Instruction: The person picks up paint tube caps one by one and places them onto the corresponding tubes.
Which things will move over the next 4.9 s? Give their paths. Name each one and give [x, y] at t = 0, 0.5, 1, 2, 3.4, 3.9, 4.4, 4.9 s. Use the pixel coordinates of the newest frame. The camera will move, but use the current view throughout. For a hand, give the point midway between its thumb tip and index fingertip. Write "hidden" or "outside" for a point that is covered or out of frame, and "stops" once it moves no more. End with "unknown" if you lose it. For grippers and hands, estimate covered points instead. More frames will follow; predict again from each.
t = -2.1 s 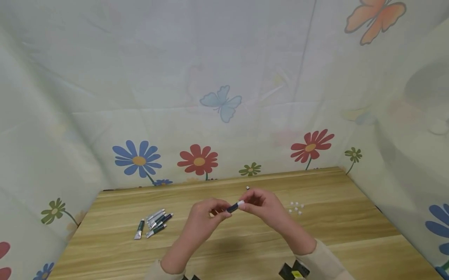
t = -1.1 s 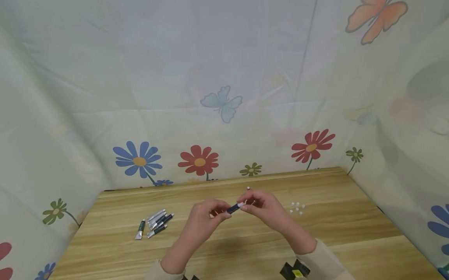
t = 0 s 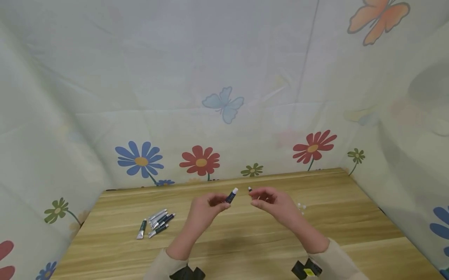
small white tube cap: [236, 190] [229, 180] [229, 179] [233, 186] [232, 189] stops
left hand: [226, 200] [224, 192] [226, 189] [231, 195] [230, 200] [230, 199] [230, 198] [226, 200]
right hand: [246, 196] [271, 197] [288, 202] [298, 211] [295, 213] [295, 213] [295, 213] [298, 210]

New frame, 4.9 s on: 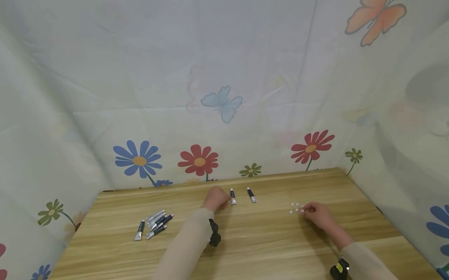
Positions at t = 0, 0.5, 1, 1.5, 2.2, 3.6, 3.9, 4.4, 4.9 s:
dark green paint tube: [156, 232] [156, 232] hidden hidden hidden [161, 231] [162, 228] [176, 210] [191, 199]
small white tube cap: [302, 210] [302, 194] [295, 183] [285, 180] [277, 181] [265, 190] [261, 190] [257, 187] [251, 186]
left hand: [224, 200] [222, 186] [209, 182] [192, 196] [171, 214] [153, 233] [156, 230] [171, 215] [186, 203]
right hand: [297, 210] [297, 193] [288, 182] [279, 181] [271, 181] [259, 189] [255, 189] [251, 187] [246, 187]

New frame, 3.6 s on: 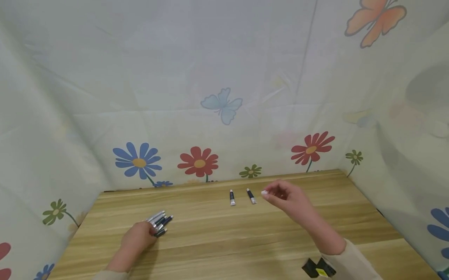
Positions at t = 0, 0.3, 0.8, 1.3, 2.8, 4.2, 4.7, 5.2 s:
dark green paint tube: [161, 233] [162, 230] [176, 212] [190, 201] [226, 194] stops
small white tube cap: [265, 193] [261, 192] [256, 189] [250, 188] [236, 189] stops
left hand: [153, 235] [155, 231] [171, 216] [185, 205] [221, 197] stops
right hand: [258, 192] [254, 191] [250, 190] [245, 189] [232, 189] stops

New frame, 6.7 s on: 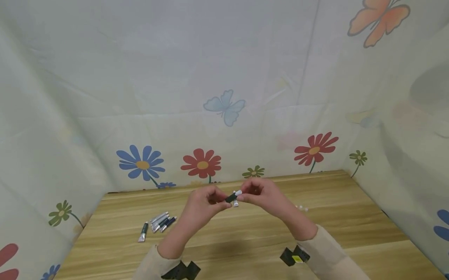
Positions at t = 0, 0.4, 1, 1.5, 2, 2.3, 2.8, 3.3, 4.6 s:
dark green paint tube: [231, 198] [230, 199] [232, 200] [231, 198] [220, 198] [211, 197] [208, 197] [211, 198] [213, 201]
small white tube cap: [239, 193] [238, 194] [239, 193] [237, 191] [223, 188] [213, 188] [209, 188] [211, 188] [213, 192]
left hand: [225, 201] [224, 201] [226, 202] [226, 200] [217, 200] [208, 198] [205, 197] [207, 197] [209, 200]
right hand: [234, 194] [232, 194] [232, 194] [232, 191] [249, 193] [263, 195] [281, 200] [292, 205] [302, 206]

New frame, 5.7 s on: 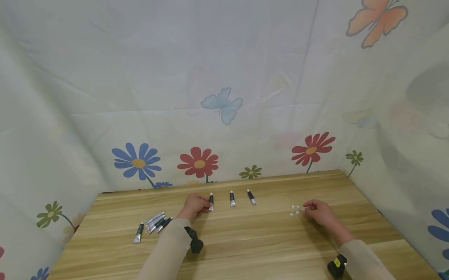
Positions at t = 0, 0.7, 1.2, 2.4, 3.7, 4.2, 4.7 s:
small white tube cap: [303, 208] [303, 209] [303, 209] [307, 198] [294, 203] [288, 204] [283, 198]
left hand: [207, 201] [207, 202] [207, 202] [192, 199] [139, 218] [136, 227] [137, 230]
right hand: [298, 206] [298, 209] [297, 208] [301, 197] [287, 202] [281, 202] [275, 197]

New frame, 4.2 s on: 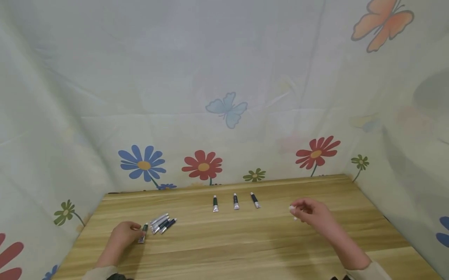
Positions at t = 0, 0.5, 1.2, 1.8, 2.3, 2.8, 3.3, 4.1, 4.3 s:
green paint tube: [144, 233] [144, 231] [141, 222] [153, 198] [169, 193] [196, 195] [212, 194] [229, 201] [230, 201]
small white tube cap: [291, 208] [286, 202] [282, 200] [278, 194] [273, 187] [266, 184] [255, 186] [241, 193] [239, 195]
left hand: [140, 228] [142, 231] [138, 221] [150, 200] [164, 196] [190, 197] [207, 197] [225, 201] [225, 202]
right hand: [285, 206] [279, 201] [275, 199] [271, 194] [267, 187] [260, 184] [250, 187] [235, 194] [234, 195]

